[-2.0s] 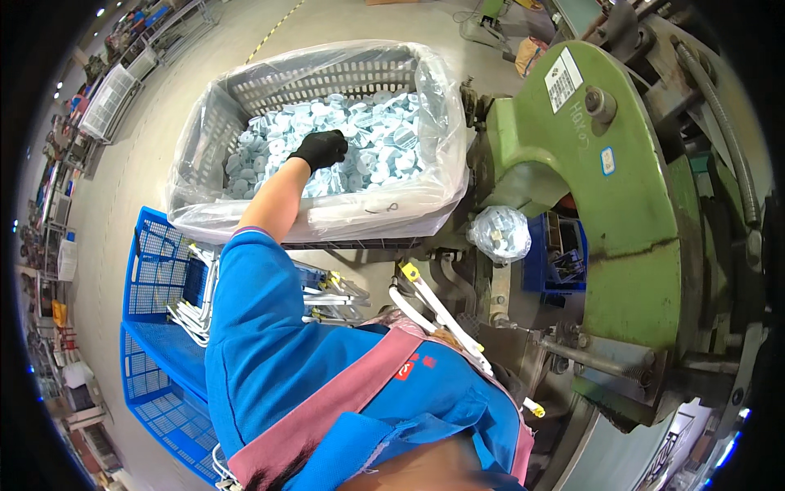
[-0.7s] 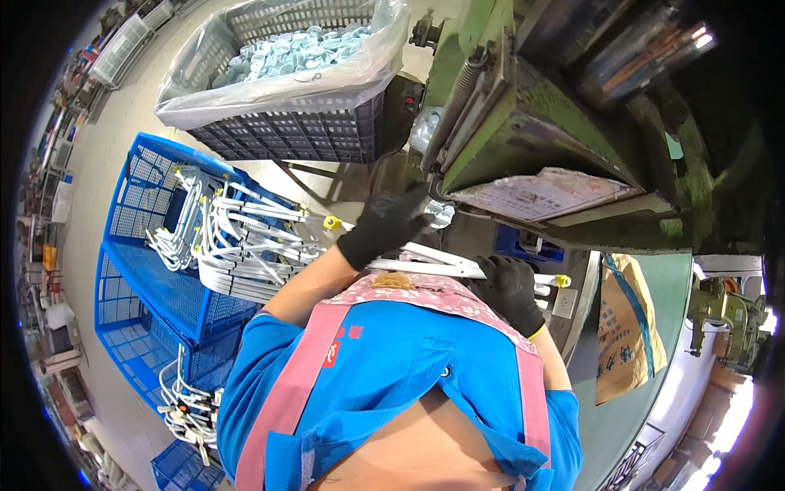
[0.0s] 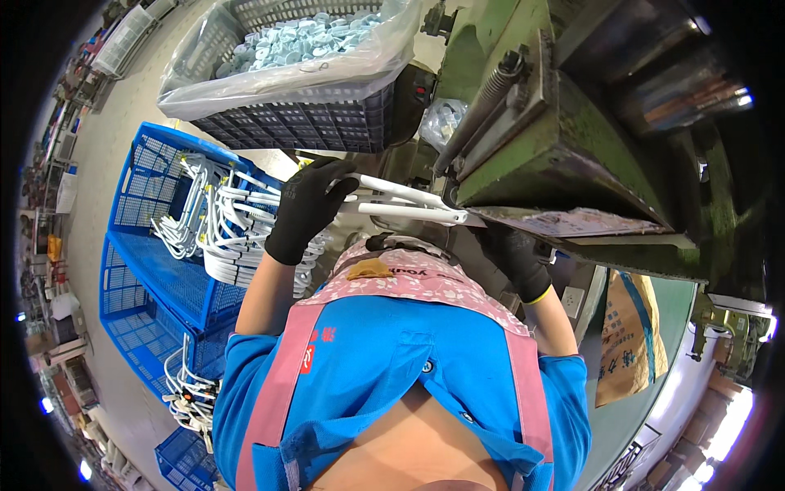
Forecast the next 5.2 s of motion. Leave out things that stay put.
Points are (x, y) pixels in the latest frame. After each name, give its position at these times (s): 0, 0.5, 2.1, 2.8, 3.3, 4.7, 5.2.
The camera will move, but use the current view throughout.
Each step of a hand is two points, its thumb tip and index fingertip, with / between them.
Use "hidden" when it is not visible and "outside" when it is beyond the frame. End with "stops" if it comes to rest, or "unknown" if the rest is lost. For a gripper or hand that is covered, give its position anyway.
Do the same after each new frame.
white folding tube frame with yellow caps: (423, 206) (422, 207) (435, 215) (449, 218) (447, 212) stops
pale blue plastic hinge piece: hidden hidden (444, 208) (445, 209) (444, 208) (454, 212) (460, 205)
pale blue round plastic hinge cap: hidden hidden (394, 249) (426, 212) (445, 203) (457, 206) (462, 198)
left hand: (355, 184)/(354, 167) (357, 174)/(361, 159) (410, 254)/(414, 232) (440, 219)/(430, 186) (452, 221)/(449, 183) (389, 169)/(394, 160) (387, 161)/(395, 149)
right hand: (468, 230)/(470, 208) (478, 231)/(480, 217) (479, 232)/(491, 214) (471, 231)/(483, 216) (470, 230)/(485, 217) (482, 231)/(496, 218) (498, 228)/(511, 209)

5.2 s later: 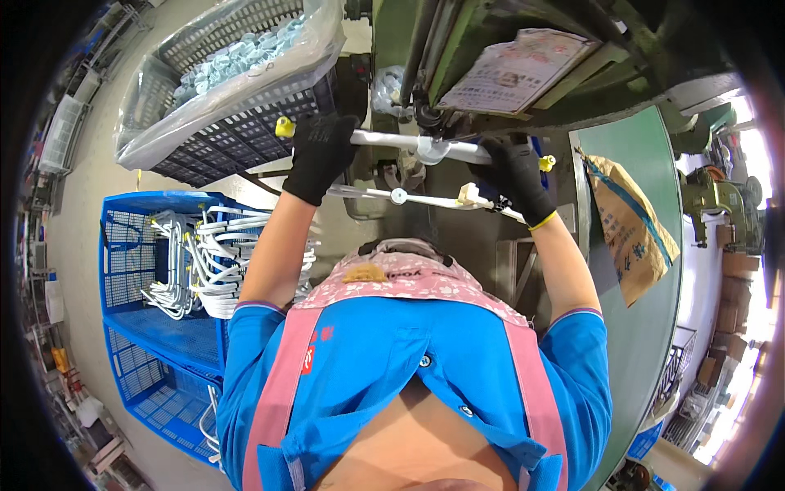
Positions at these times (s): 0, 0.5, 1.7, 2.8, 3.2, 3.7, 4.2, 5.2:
white folding tube frame with yellow caps: (420, 162) (422, 254) outside outside outside outside outside outside
pale blue plastic hinge piece: (430, 152) (436, 251) outside outside outside outside outside hidden
pale blue round plastic hinge cap: (430, 146) (434, 247) outside outside outside outside outside hidden
left hand: (351, 134)/(354, 121) (358, 242)/(354, 233) outside outside outside outside outside outside
right hand: (472, 165)/(478, 143) (466, 261)/(463, 255) outside outside outside outside outside outside

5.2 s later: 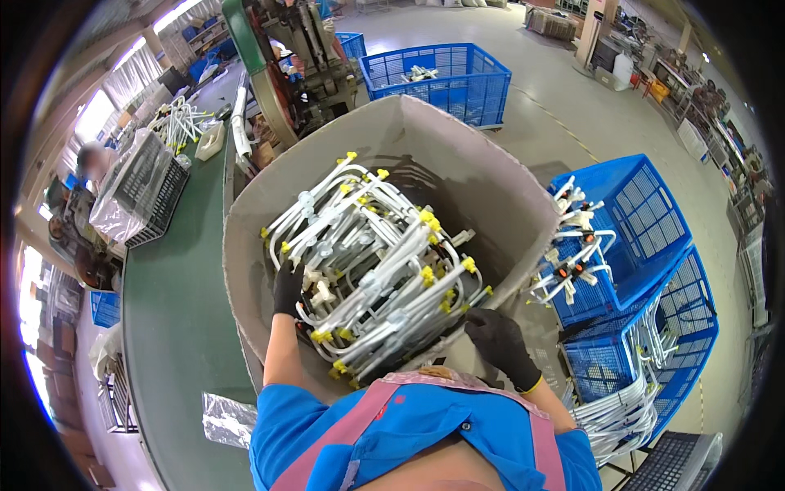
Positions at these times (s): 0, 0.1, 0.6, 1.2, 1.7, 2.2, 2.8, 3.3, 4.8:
white U-shaped tube with orange and black clip: (574, 245) (574, 245) (574, 245) (574, 245) (556, 245) (591, 253) (593, 260) (623, 282) (651, 303)
white U-shaped tube with black bands: hidden hidden hidden hidden hidden (626, 434) (626, 434) (621, 433) (657, 461)
left hand: (303, 265)/(295, 261) (329, 252)/(324, 244) (578, 333)/(582, 319) (595, 288)/(592, 285) (572, 248)/(565, 228) (596, 241)/(591, 242) (614, 250)/(608, 245) (661, 268)/(654, 263) (663, 273)/(666, 267)
right hand: (466, 329)/(468, 313) (500, 342)/(504, 327) (600, 420)/(601, 413) (628, 406)/(628, 405) (643, 385)/(643, 387) (634, 403)/(632, 406) (604, 437)/(604, 442) (597, 433)/(599, 437) (655, 460)/(651, 464)

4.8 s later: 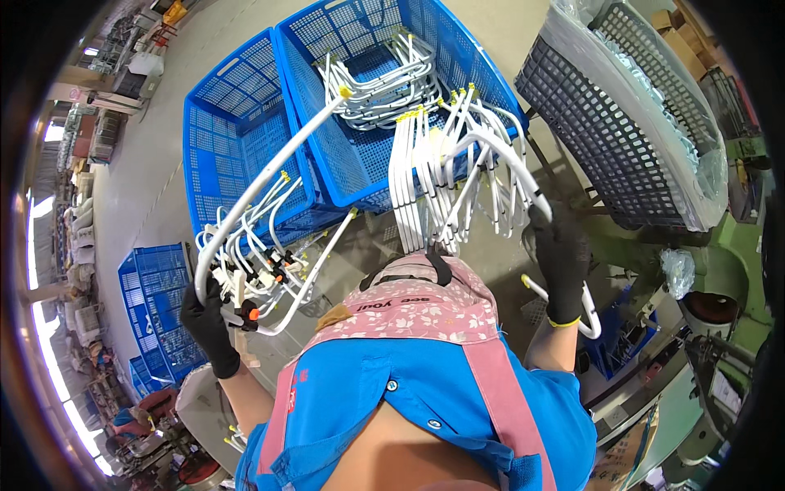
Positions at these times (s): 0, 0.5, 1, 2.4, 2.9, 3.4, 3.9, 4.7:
white U-shaped tube with orange and black clip: (260, 258) (260, 261) (277, 262) (688, 253) (629, 237) (625, 228) (630, 226) (622, 307)
white U-shaped tube with black bands: (537, 209) (540, 281) (552, 302) (626, 312) (641, 293) (633, 285) (635, 284) (623, 352)
pale blue plastic hinge piece: hidden hidden hidden hidden hidden hidden (647, 124) (657, 310)
left hand: (212, 286)/(206, 274) (219, 268)/(212, 257) (201, 310)/(192, 295) (658, 242)/(673, 241) (642, 117)/(655, 131) (645, 118)/(648, 124) (662, 134)/(656, 121) (659, 322)/(669, 312)
right hand: (531, 214)/(540, 214) (549, 286)/(559, 277) (620, 333)/(619, 337) (603, 361)/(609, 357) (617, 346)/(621, 352) (611, 337)/(616, 341) (614, 334)/(617, 340) (612, 381)/(615, 376)

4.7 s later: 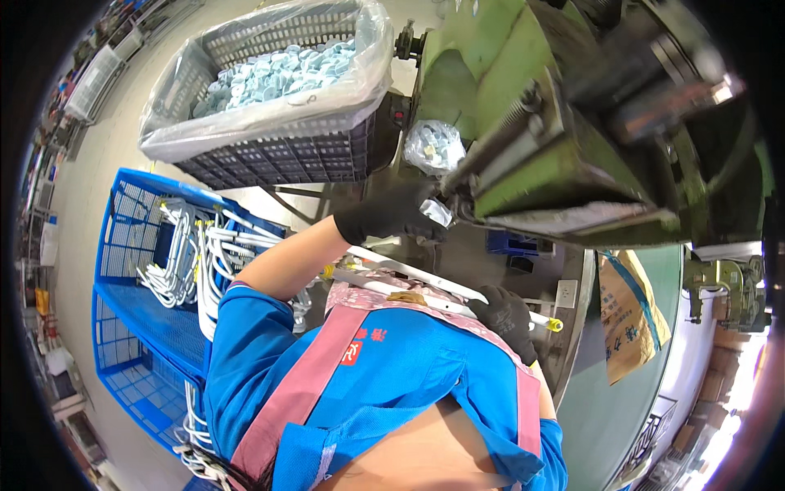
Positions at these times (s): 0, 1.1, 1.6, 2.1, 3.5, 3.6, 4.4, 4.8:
white U-shaped tube with orange and black clip: (374, 268) (392, 282) (401, 275) (382, 244) (382, 252) (381, 251) (375, 219) (387, 227)
white U-shaped tube with black bands: (435, 290) (441, 299) (443, 296) (438, 265) (440, 252) (439, 251) (434, 258) (450, 243)
pale blue plastic hinge piece: (435, 212) (440, 227) (440, 230) (442, 226) stops
left hand: (438, 226)/(444, 201) (452, 241)/(444, 221) (428, 232)/(432, 212) (350, 252)/(345, 234) (354, 267)/(346, 259) (355, 267)/(346, 259) (341, 221)/(344, 212) (340, 220)/(342, 211)
right hand: (475, 311)/(474, 303) (485, 314)/(476, 305) (482, 306)/(479, 296) (495, 259)/(485, 248) (540, 210)/(498, 204) (537, 209)/(494, 208) (492, 271)/(489, 256) (475, 246)/(473, 230)

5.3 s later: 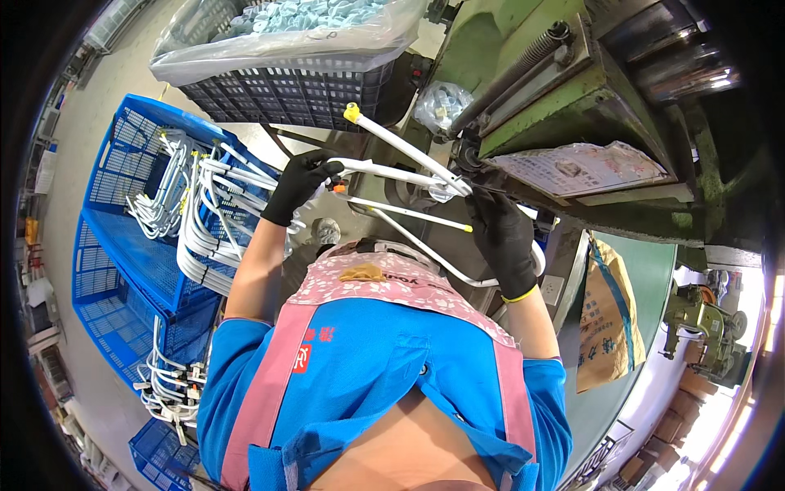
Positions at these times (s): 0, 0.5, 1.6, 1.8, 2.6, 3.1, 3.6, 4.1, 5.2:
white U-shaped tube with orange and black clip: (386, 182) (386, 178) (384, 167) (385, 165) (378, 172) (386, 176) (393, 173) (393, 172) (391, 216)
white U-shaped tube with black bands: (448, 203) (447, 193) (448, 204) (448, 199) (453, 209) (450, 206) (449, 204) (451, 202) (449, 263)
pale blue round plastic hinge cap: hidden hidden (380, 240) (380, 218) (446, 179) (442, 184) (447, 189) (447, 189) hidden
left hand: (337, 166)/(339, 164) (338, 164)/(340, 161) (381, 220)/(392, 210) (357, 195)/(391, 182) (455, 202)/(460, 161) (412, 185)/(433, 149) (381, 158)/(394, 144) (382, 157)/(397, 143) (399, 225)/(409, 211)
right hand: (472, 206)/(473, 191) (459, 243)/(470, 209) (455, 214)/(480, 182) (454, 213)/(480, 182) (454, 218)/(479, 187) (473, 221)/(489, 198) (475, 218)/(493, 210) (476, 217)/(490, 209) (458, 300)/(458, 289)

